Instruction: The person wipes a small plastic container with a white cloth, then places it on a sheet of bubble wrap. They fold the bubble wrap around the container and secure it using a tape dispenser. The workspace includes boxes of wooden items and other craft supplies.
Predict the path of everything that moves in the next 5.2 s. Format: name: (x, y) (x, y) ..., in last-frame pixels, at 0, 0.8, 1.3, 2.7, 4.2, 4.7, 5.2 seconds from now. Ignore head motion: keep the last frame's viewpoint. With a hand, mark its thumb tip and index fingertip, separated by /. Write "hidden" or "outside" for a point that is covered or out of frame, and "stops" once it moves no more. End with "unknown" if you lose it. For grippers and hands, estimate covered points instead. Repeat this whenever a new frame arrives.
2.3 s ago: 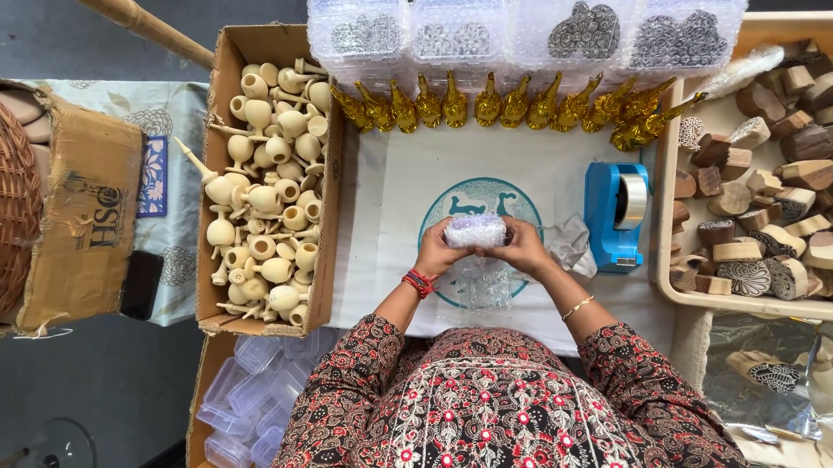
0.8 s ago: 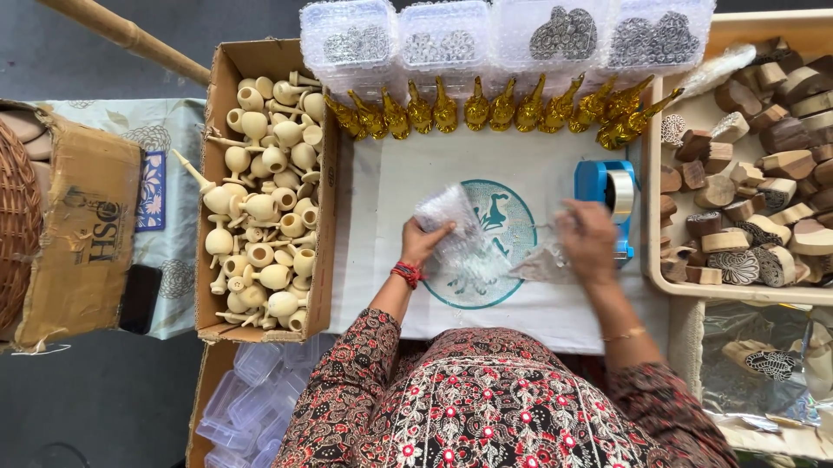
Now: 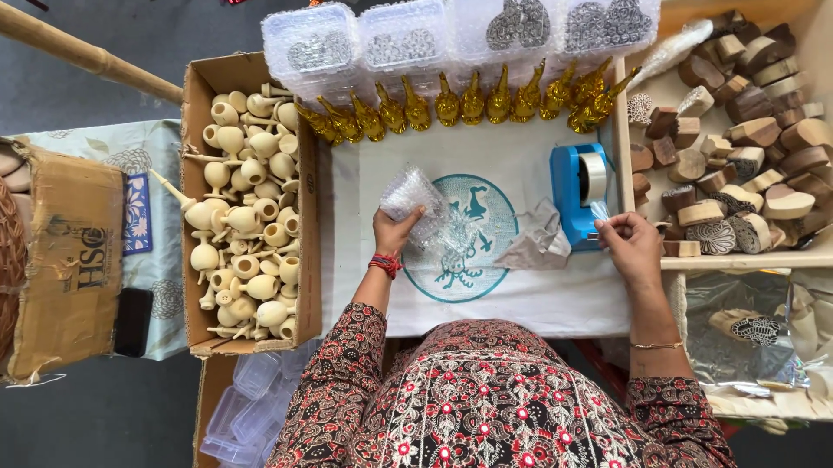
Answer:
small plastic container in bubble wrap: (414, 202) (416, 201) (418, 207) (415, 208) (462, 205) (445, 209) (448, 218)
strip of clear tape: (600, 212) (601, 250) (486, 241) (443, 211) hidden hidden hidden
left hand: (423, 209)/(414, 199) (425, 209)/(419, 200) (425, 213)/(416, 205) (425, 221)/(421, 213) (445, 234)/(415, 196) (441, 214)/(440, 195) (438, 227)/(440, 200)
right hand: (596, 222)/(603, 226) (599, 248)/(602, 253) (486, 250)/(488, 252) (439, 216)/(456, 207) (464, 231)/(469, 206) (467, 216)/(460, 200) (462, 218)/(458, 203)

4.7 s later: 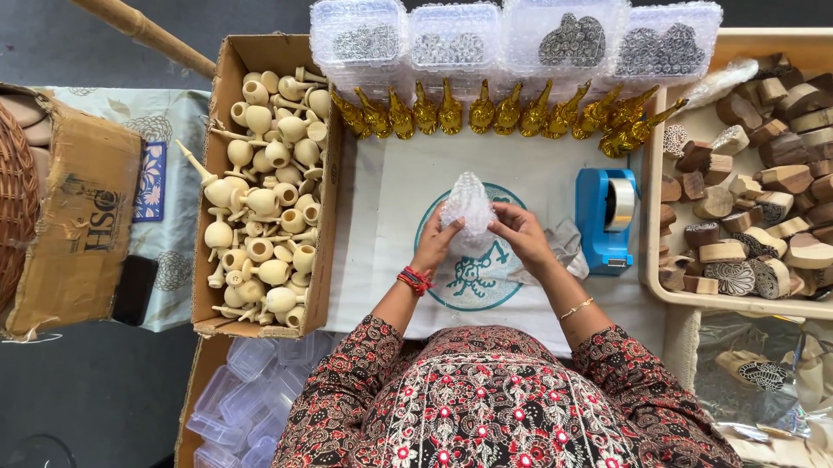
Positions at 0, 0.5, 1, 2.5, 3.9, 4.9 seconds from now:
small plastic container in bubble wrap: (467, 213) (470, 222) (465, 231) (469, 229) (471, 215) (465, 184)
left hand: (463, 218)/(463, 199) (459, 230)/(463, 204) (471, 246)/(469, 217) (474, 248)/(462, 221) (462, 232)/(456, 210) (465, 195)/(450, 178)
right hand: (488, 223)/(482, 206) (485, 224)/(482, 208) (483, 237)/(478, 213) (472, 259)/(472, 202) (473, 237)/(470, 199) (525, 261)/(526, 250)

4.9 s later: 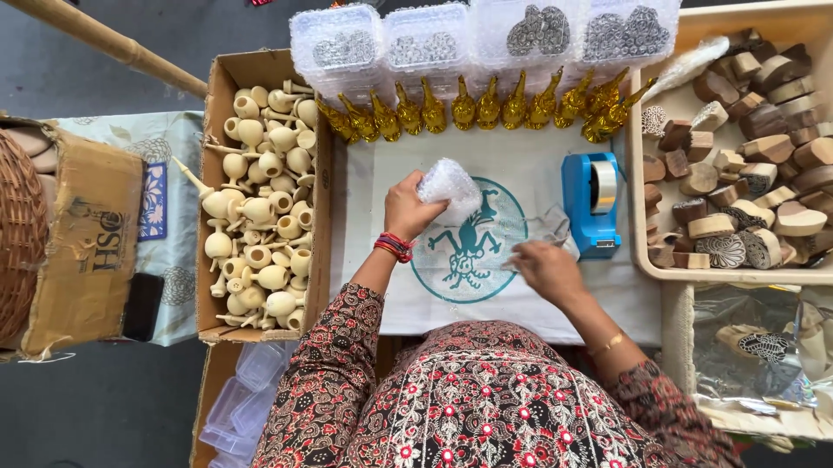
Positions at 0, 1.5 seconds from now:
right hand: (514, 261)/(514, 251) (605, 259)/(605, 262)

